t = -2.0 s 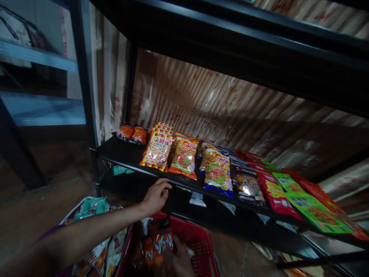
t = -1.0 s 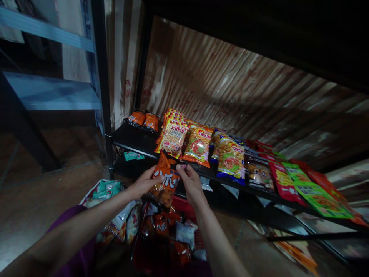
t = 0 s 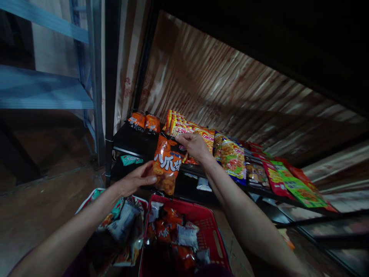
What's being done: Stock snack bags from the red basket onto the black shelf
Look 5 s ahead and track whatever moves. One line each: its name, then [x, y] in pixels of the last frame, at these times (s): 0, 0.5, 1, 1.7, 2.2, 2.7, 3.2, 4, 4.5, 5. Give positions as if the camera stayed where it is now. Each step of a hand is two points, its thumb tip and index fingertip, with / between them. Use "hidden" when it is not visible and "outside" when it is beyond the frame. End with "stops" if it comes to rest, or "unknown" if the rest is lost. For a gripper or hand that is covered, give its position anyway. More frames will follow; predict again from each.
orange and black snack bag: [167, 163] [176, 159] [177, 147] [178, 151] [161, 147] [159, 143] [161, 149] [162, 172] [166, 181] [164, 184]
left hand: [159, 179]/[163, 163] [161, 179]/[163, 159] [165, 164]/[167, 164] [169, 168]/[164, 176] [158, 164]/[158, 171] [151, 167]/[155, 167] [155, 170]/[156, 172] [156, 160]/[165, 162] [159, 165]/[164, 166] [157, 159]/[156, 159]
right hand: [174, 137]/[174, 143] [184, 132]/[185, 136] [188, 126]/[191, 129] [187, 131]/[190, 134] [186, 133]/[183, 138] [164, 161]/[162, 154] [167, 172]/[170, 160] [157, 220]/[165, 194] [174, 200]/[177, 197] [176, 204]/[180, 201]

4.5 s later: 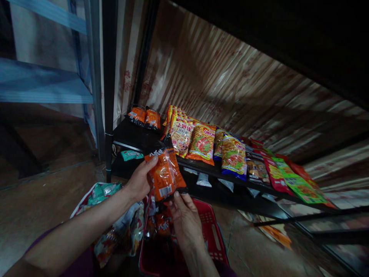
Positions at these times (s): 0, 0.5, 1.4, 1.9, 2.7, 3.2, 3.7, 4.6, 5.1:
orange and black snack bag: [166, 174] [163, 177] [159, 179] [160, 180] [167, 172] [165, 167] [167, 166] [179, 164] [175, 154]
left hand: [159, 157]/[164, 159] [156, 152]/[156, 152] [153, 154]/[153, 154] [152, 151]/[156, 152] [163, 179]/[161, 153] [163, 181]/[161, 152] [159, 168]/[164, 150] [158, 184]/[169, 162] [159, 168]/[159, 155]
right hand: [173, 192]/[177, 190] [176, 196]/[180, 194] [168, 201]/[169, 202] [169, 201]/[171, 202] [173, 193]/[177, 197] [177, 187]/[183, 169] [171, 190]/[182, 161] [165, 183]/[179, 163] [178, 168]/[177, 159]

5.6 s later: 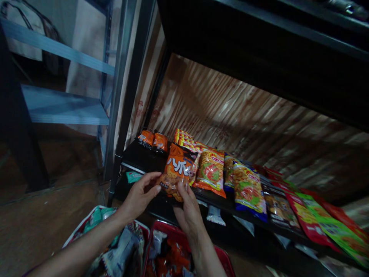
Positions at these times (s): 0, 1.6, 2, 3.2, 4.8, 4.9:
orange and black snack bag: [179, 171] [183, 161] [170, 140] [164, 125] [164, 132] [164, 132]
orange and black snack bag: [160, 143] [155, 145] [155, 152] [156, 156] stops
orange and black snack bag: [146, 139] [134, 143] [135, 145] [135, 148] stops
left hand: [159, 186]/[161, 176] [160, 154]/[153, 144] [159, 157]/[155, 149] [153, 130]/[150, 124] [160, 137]/[158, 137] [160, 137]/[158, 137]
right hand: [180, 181]/[177, 174] [184, 167]/[183, 163] [170, 141]/[171, 139] unknown

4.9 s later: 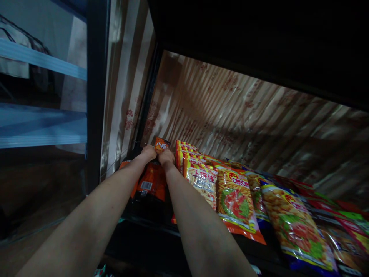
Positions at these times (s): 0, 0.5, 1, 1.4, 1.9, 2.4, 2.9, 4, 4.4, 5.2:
orange and black snack bag: [151, 185] [151, 185] [151, 185] [151, 185] [158, 183] [167, 182] outside hidden outside outside
left hand: [156, 153]/[154, 152] [157, 156]/[156, 155] [156, 157]/[154, 155] [154, 160]/[155, 157] [171, 199]/[163, 176] [168, 197]/[159, 172] outside outside outside outside

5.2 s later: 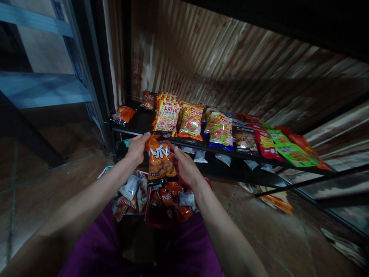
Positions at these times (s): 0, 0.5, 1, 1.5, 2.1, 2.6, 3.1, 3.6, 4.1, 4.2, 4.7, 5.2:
orange and black snack bag: [161, 159] [166, 153] [168, 149] [165, 149] [162, 150] [164, 151] [163, 153] [163, 152] [160, 154] [161, 155] [159, 156] [157, 168]
left hand: [153, 132]/[149, 137] [158, 135]/[159, 140] [167, 161]/[163, 148] [162, 163]/[160, 149] [157, 160]/[155, 147] [162, 162]/[160, 150] [159, 171]/[155, 152] [160, 155]/[153, 140] [151, 135]/[152, 137] [148, 135]/[151, 139] [145, 136]/[151, 135] [149, 144]/[156, 143]
right hand: [172, 149]/[169, 147] [172, 155]/[171, 154] [176, 152]/[173, 152] [174, 151]/[173, 149] [164, 165]/[168, 165] [165, 168]/[169, 166] [172, 167]/[172, 157] [168, 169]/[172, 156] [167, 177]/[159, 165] [166, 179]/[157, 168] [162, 186]/[154, 175] [175, 161]/[175, 154]

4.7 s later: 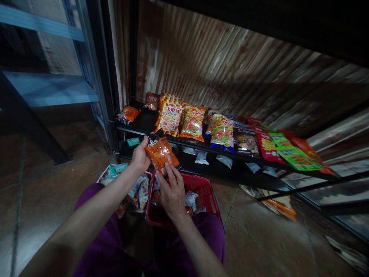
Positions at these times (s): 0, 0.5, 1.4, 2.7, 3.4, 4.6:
orange and black snack bag: [161, 154] [159, 166] [161, 173] [166, 168] [168, 168] [157, 161]
left hand: [149, 134]/[155, 133] [153, 142]/[159, 142] [157, 148]/[159, 150] [157, 175]/[159, 161] [159, 180]/[161, 164] [155, 167]/[155, 158]
right hand: [164, 182]/[156, 171] [177, 159]/[177, 152] [176, 150]/[178, 149] [180, 148]/[181, 145] [180, 149]/[182, 145] [165, 181]/[168, 164]

